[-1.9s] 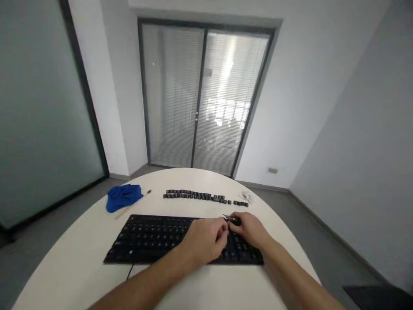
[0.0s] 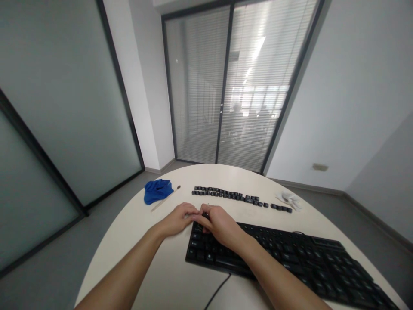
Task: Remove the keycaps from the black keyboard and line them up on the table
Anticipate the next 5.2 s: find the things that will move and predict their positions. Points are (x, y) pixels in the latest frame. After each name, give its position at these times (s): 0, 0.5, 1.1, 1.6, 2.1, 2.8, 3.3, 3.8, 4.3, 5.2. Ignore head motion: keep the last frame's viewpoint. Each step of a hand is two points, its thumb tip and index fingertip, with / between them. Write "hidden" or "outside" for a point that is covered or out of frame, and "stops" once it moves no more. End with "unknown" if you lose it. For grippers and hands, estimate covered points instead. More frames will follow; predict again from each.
wire keycap puller: (206, 215) (214, 209) (214, 209) (206, 213) (204, 216) (211, 213) (213, 213) (214, 213) (214, 212) (218, 207)
left hand: (201, 216)/(200, 221) (200, 222)/(206, 214) (199, 229)/(205, 212) (200, 229)/(206, 219) (201, 228)/(206, 219) (200, 227)/(206, 222) (201, 228)/(206, 224) (202, 227)/(208, 226) (204, 226)/(208, 226) (205, 210)/(207, 211)
right hand: (193, 215)/(199, 222) (203, 203)/(207, 216) (209, 202)/(209, 212) (199, 214)/(201, 222) (199, 220)/(199, 226) (204, 214)/(203, 221) (205, 219)/(200, 220) (206, 216)/(202, 220) (206, 215)/(203, 219) (209, 209)/(207, 210)

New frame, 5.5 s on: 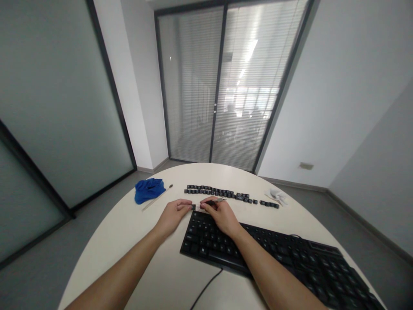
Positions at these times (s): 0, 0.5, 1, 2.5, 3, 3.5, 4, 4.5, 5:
wire keycap puller: (210, 203) (211, 203) (210, 203) (204, 211) (208, 207) (214, 201) (216, 199) (214, 203) (210, 206)
black keycap: (194, 207) (184, 203) (186, 198) stops
left hand: (193, 206)/(193, 203) (183, 201)/(184, 199) (184, 197)/(185, 196) (195, 229)/(202, 219) (202, 227)/(204, 225) (202, 219)/(206, 214) (205, 213)/(204, 205) (202, 205)/(197, 205) (201, 204)/(197, 205)
right hand: (202, 204)/(201, 204) (204, 204)/(202, 205) (203, 204)/(201, 206) (195, 213)/(195, 222) (199, 206)/(202, 219) (208, 195)/(205, 206) (210, 193)/(205, 201) (206, 199)/(200, 201) (202, 204)/(197, 200)

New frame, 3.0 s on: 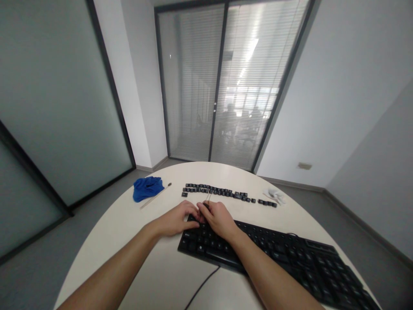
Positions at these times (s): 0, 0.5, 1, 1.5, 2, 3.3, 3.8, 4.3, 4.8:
wire keycap puller: (206, 205) (212, 200) (214, 198) (212, 201) (208, 204) (214, 198) (215, 199) (228, 211) (229, 213)
black keycap: hidden hidden (199, 206) (198, 202) (196, 201) (199, 202) (191, 201) stops
left hand: (200, 225)/(202, 222) (201, 217)/(204, 212) (203, 211)/(203, 203) (200, 204)/(196, 203) (200, 203)/(195, 203) (199, 204)/(200, 201) (191, 202)/(191, 201) (192, 202)/(193, 198) (191, 206)/(196, 206)
right hand: (197, 205)/(200, 217) (206, 193)/(203, 204) (209, 192)/(203, 199) (204, 197)/(199, 199) (200, 202)/(195, 198) (208, 195)/(205, 194) (207, 196)/(205, 197) (222, 203)/(218, 211) (224, 208)/(220, 217)

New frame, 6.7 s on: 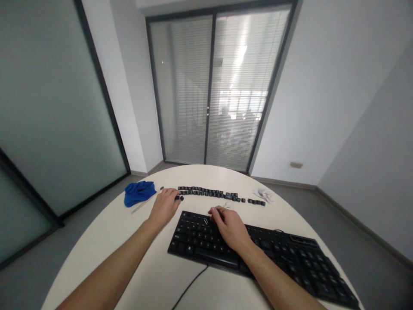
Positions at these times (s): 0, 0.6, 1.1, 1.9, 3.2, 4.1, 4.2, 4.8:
wire keycap puller: (217, 213) (217, 212) (217, 213) (216, 214) (207, 218) (200, 215) (200, 215) (206, 210)
left hand: (180, 200)/(181, 194) (183, 199)/(185, 197) (183, 200)/(186, 198) (184, 199)/(186, 195) (191, 231)/(189, 231) stops
right hand: (212, 209)/(209, 217) (212, 208)/(210, 218) (212, 208)/(210, 218) (209, 211)/(205, 219) (203, 218)/(197, 220) (196, 217)/(192, 222) (196, 217)/(191, 221) (202, 208)/(196, 213)

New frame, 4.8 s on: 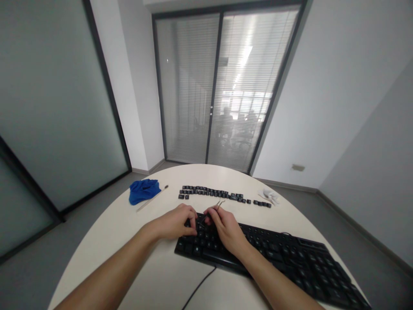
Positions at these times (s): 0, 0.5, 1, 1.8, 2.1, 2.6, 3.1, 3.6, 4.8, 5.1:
wire keycap puller: (214, 211) (206, 215) (214, 211) (217, 208) (216, 209) (214, 211) (214, 213) (215, 213) (215, 213) (220, 212)
black keycap: hidden hidden hidden (207, 216) (204, 213) (194, 207) (192, 209) (193, 201) (191, 198) (191, 197)
left hand: (196, 234)/(195, 232) (195, 234)/(195, 231) (201, 230)/(202, 226) (210, 212)/(213, 212) (207, 208)/(205, 211) (192, 205)/(197, 204) (192, 207)/(196, 208) (192, 203)/(196, 202) (192, 196)/(195, 194) (195, 196)/(197, 197)
right hand: (210, 208)/(204, 213) (202, 217)/(200, 225) (209, 208)/(205, 215) (218, 202)/(211, 205) (217, 204)/(209, 207) (215, 206)/(207, 209) (213, 207)/(206, 211) (213, 208)/(205, 212) (213, 207)/(206, 211) (216, 208)/(210, 212)

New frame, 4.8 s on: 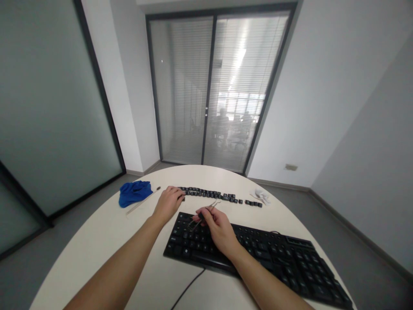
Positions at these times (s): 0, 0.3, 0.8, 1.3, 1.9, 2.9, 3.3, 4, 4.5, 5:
wire keycap puller: (204, 214) (209, 213) (205, 214) (204, 213) (210, 209) stops
black keycap: hidden hidden hidden hidden hidden (202, 215) (198, 209) (188, 208) (188, 203) (187, 199)
left hand: (184, 197)/(187, 195) (186, 197)/(189, 198) (194, 207)/(195, 214) (194, 211)/(198, 215) (204, 219)/(205, 222) (207, 210)/(204, 219) (201, 205)/(201, 207) (189, 207)/(192, 205) (190, 203)/(191, 204) (188, 199)/(190, 197)
right hand: (202, 207)/(195, 212) (205, 208)/(200, 213) (202, 212)/(200, 222) (200, 213)/(197, 224) (209, 203)/(203, 209) (216, 200)/(208, 205) stops

